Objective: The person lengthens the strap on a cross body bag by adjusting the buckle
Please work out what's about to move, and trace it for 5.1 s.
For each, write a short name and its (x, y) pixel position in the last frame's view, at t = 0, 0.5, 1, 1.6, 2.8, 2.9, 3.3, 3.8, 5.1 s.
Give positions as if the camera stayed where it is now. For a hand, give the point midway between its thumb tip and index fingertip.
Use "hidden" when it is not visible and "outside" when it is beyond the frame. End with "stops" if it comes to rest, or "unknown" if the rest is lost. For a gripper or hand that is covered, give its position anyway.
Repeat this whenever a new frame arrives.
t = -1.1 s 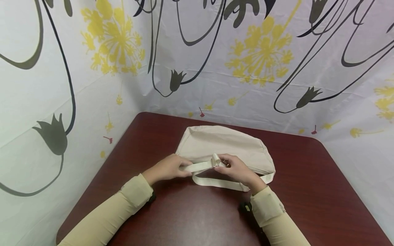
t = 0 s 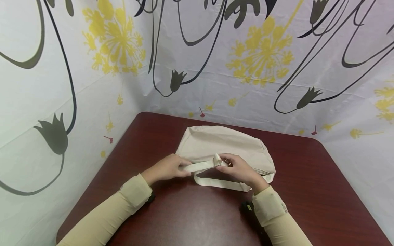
left hand: (195, 173) (195, 173) (195, 173) (194, 173) (192, 174) (192, 174) (191, 174) (190, 174) (204, 175)

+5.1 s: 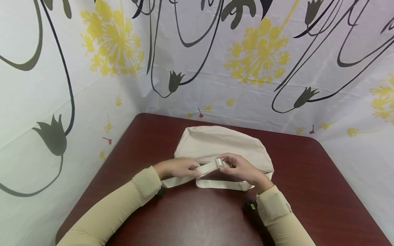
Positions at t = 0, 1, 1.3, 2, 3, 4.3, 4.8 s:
cream bag strap with buckle: (212, 166) (209, 181) (211, 179) (214, 183) (232, 193) (230, 195) (231, 191)
left hand: (203, 175) (190, 182) (192, 181) (186, 180) (178, 184) (175, 183) (178, 180)
right hand: (222, 166) (241, 186) (243, 184) (246, 183) (276, 193) (281, 191) (287, 188)

